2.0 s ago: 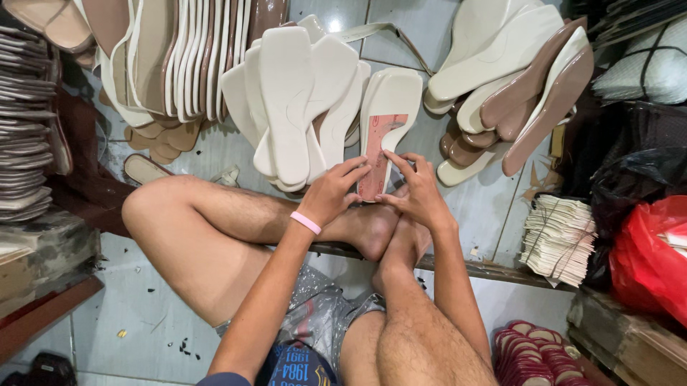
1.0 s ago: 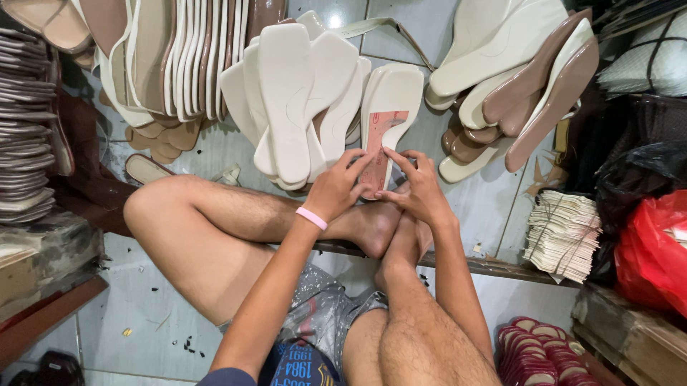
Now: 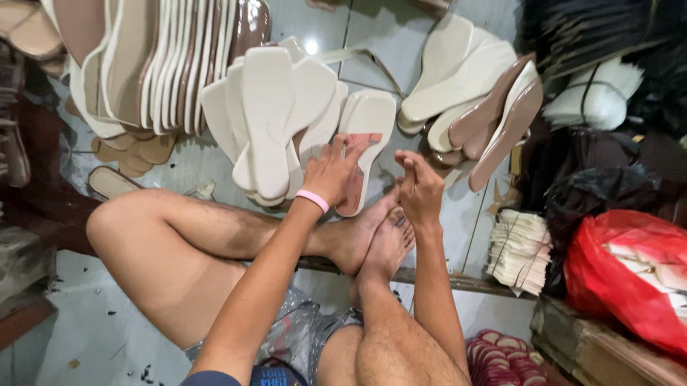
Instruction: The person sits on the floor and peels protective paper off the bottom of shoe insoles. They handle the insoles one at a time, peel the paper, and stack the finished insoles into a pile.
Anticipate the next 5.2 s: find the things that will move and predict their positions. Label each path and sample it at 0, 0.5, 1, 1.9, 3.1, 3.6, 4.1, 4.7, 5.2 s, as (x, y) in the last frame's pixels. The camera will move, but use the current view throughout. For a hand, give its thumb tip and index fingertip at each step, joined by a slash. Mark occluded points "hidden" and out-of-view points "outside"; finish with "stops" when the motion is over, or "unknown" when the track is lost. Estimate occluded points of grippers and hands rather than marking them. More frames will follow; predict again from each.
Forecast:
thin marking pen: (399, 158) (399, 176) (399, 193) hidden hidden hidden (384, 157) (374, 149) (394, 168)
white insole: (365, 148) (365, 148) (365, 150) (332, 124) stops
left hand: (337, 195)/(364, 145) (343, 196)/(371, 140) (362, 191)/(350, 174) (361, 205)/(343, 174) (339, 215)/(343, 178) (341, 193)/(345, 163) (345, 204)/(357, 152) (347, 199)/(358, 150) (368, 189)/(354, 148)
right hand: (405, 157)/(399, 150) (373, 181)/(363, 170) (414, 200)/(407, 192) (387, 205)/(388, 192) (353, 214)/(359, 170) (367, 192)/(377, 165) (393, 160)/(389, 151) (382, 158)/(380, 151) (409, 178)/(402, 171)

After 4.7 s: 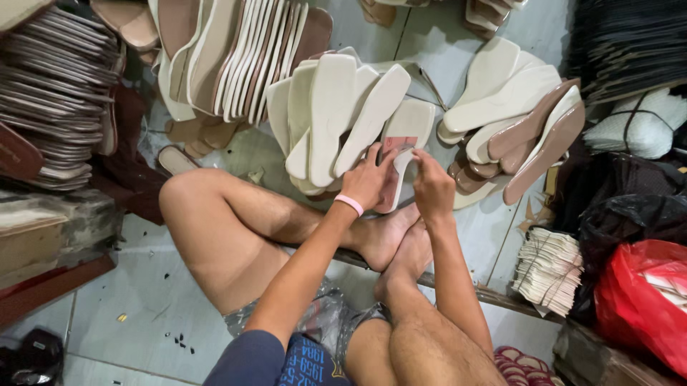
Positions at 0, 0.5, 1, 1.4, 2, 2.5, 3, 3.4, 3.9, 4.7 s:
pink paper template: (392, 169) (391, 159) (343, 111) (391, 158) (407, 169) stops
thin marking pen: (411, 151) (428, 171) (436, 182) hidden hidden hidden hidden hidden hidden hidden
white insole: (404, 146) (404, 146) (365, 116) (345, 121) stops
left hand: (378, 198)/(394, 152) (400, 190)/(391, 149) (334, 140)/(330, 133) (402, 183)/(385, 160) (397, 182)/(387, 148) (388, 170)/(384, 143) (384, 211)/(397, 170) (385, 210)/(397, 171) (386, 212)/(397, 169) (388, 196)/(401, 158)
right hand: (418, 160)/(416, 154) (442, 182)/(436, 175) (455, 184)/(447, 181) (424, 190)/(428, 178) (396, 206)/(418, 167) (394, 211)/(411, 169) (397, 212)/(410, 170) (397, 212)/(411, 169) (399, 213)/(410, 170) (461, 167)/(453, 167)

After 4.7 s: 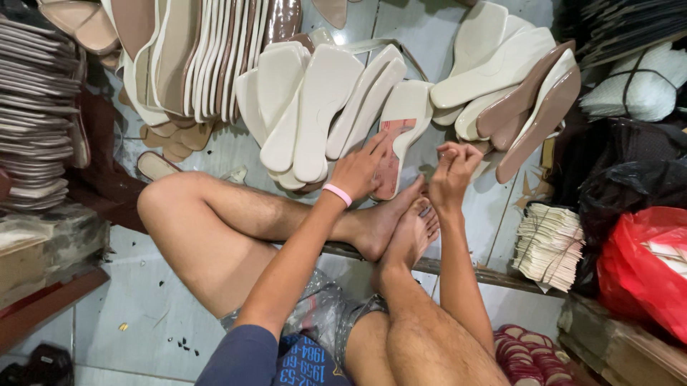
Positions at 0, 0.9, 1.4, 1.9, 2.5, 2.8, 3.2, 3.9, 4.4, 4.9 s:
pink paper template: (390, 155) (389, 152) (345, 118) (374, 139) (388, 158) (386, 157) (387, 157) stops
thin marking pen: hidden (424, 158) (433, 169) (430, 175) hidden hidden hidden hidden hidden (426, 141)
white insole: (401, 131) (401, 131) (362, 104) (324, 107) stops
left hand: (375, 184)/(385, 142) (388, 179)/(395, 130) (343, 151)/(335, 134) (381, 161)/(366, 145) (368, 192)/(382, 150) (366, 193)/(381, 152) (369, 195)/(383, 152) (369, 194)/(384, 151) (374, 177)/(380, 149) (375, 173)/(390, 137)
right hand: (449, 147)/(441, 147) (431, 170)/(426, 159) (451, 167)/(441, 164) (436, 170)/(432, 171) (383, 198)/(397, 154) (384, 201)/(394, 154) (381, 199)/(396, 152) (382, 198)/(396, 153) (432, 158)/(436, 150) (431, 143)/(427, 138)

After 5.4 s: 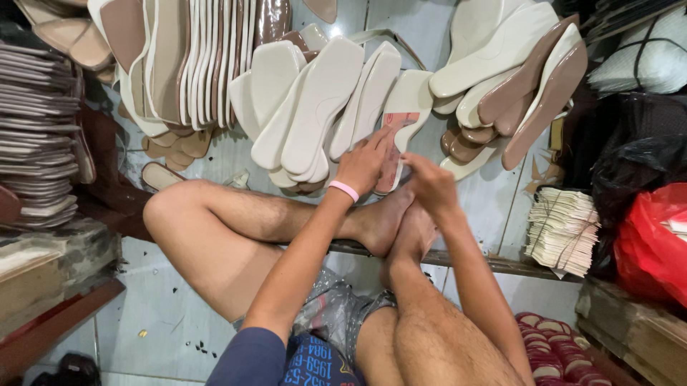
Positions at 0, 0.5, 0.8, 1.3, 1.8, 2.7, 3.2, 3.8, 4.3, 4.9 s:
pink paper template: (391, 148) (367, 125) (284, 88) (378, 150) (381, 152) (383, 152) (385, 151) (385, 150) (387, 150) (386, 142)
thin marking pen: (401, 157) (433, 164) (439, 158) hidden hidden hidden hidden (421, 129) (399, 138) (430, 154)
white insole: (405, 123) (394, 125) (300, 77) (361, 95) stops
left hand: (378, 171)/(388, 134) (373, 163)/(363, 150) (308, 133)/(296, 125) (373, 194)/(366, 145) (366, 190)/(378, 148) (365, 190)/(375, 151) (367, 189)/(378, 153) (370, 175)/(385, 135) (372, 176)/(390, 135) (382, 169)/(374, 142)
right hand: (413, 166)/(405, 157) (446, 164)/(437, 160) (453, 159)/(445, 155) (399, 176)/(402, 158) (383, 189)/(390, 150) (385, 186)/(393, 149) (385, 187)/(393, 149) (432, 138)/(426, 133) (408, 149)/(401, 138) (439, 160)/(433, 153)

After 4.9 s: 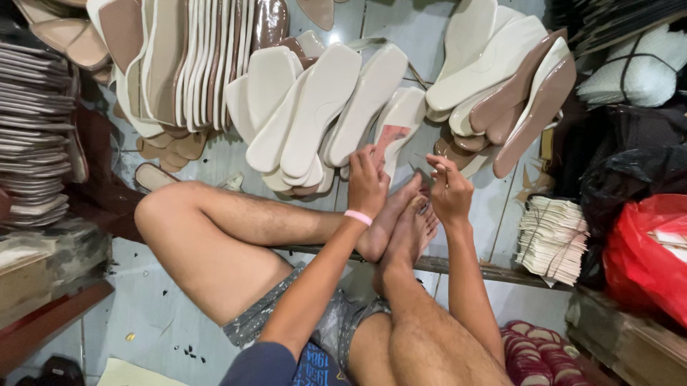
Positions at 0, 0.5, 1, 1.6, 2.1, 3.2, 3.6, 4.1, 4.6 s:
pink paper template: (384, 146) (306, 115) (379, 156) (379, 157) (380, 155) (382, 156) (382, 155) (380, 144) (338, 125)
thin marking pen: (428, 158) (428, 157) hidden hidden hidden (419, 134) (403, 136) (421, 154) (425, 161)
white insole: (397, 129) (313, 93) (322, 108) stops
white insole: hidden (391, 133) (391, 133) (391, 133) (391, 133) (391, 133) (391, 133) (391, 133) (363, 103)
left hand: (381, 172)/(372, 146) (315, 135)/(300, 124) (369, 198)/(370, 151) (365, 198)/(373, 159) (366, 198)/(374, 159) (369, 177)/(378, 145) (368, 175)/(377, 146) (386, 179)/(378, 145) (344, 160)/(332, 149)
right hand: (438, 163)/(431, 157) (441, 161)/(435, 157) (390, 184)/(399, 152) (385, 188)/(387, 151) (385, 188)/(388, 150) (427, 142)/(423, 134) (411, 145)/(407, 136) (430, 165)/(427, 157) (442, 164)/(435, 160)

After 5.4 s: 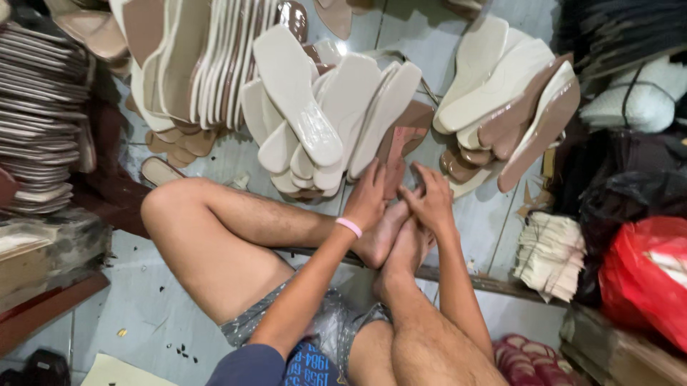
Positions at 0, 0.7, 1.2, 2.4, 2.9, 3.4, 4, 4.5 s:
thin marking pen: hidden hidden hidden hidden hidden (428, 142) (416, 143) (429, 162)
left hand: (382, 196)/(383, 162) (380, 199)/(387, 166) (380, 198)/(387, 164) (380, 196)/(386, 167) (382, 181)/(389, 168) (384, 184)/(399, 163) (385, 184)/(399, 163) (385, 189)/(399, 167)
right hand: (402, 189)/(415, 163) (399, 187)/(407, 160) (400, 185)/(407, 162) (403, 185)/(408, 161) (427, 162)/(433, 152) (438, 145)/(433, 141) (424, 150)/(423, 142) (437, 172)/(432, 162)

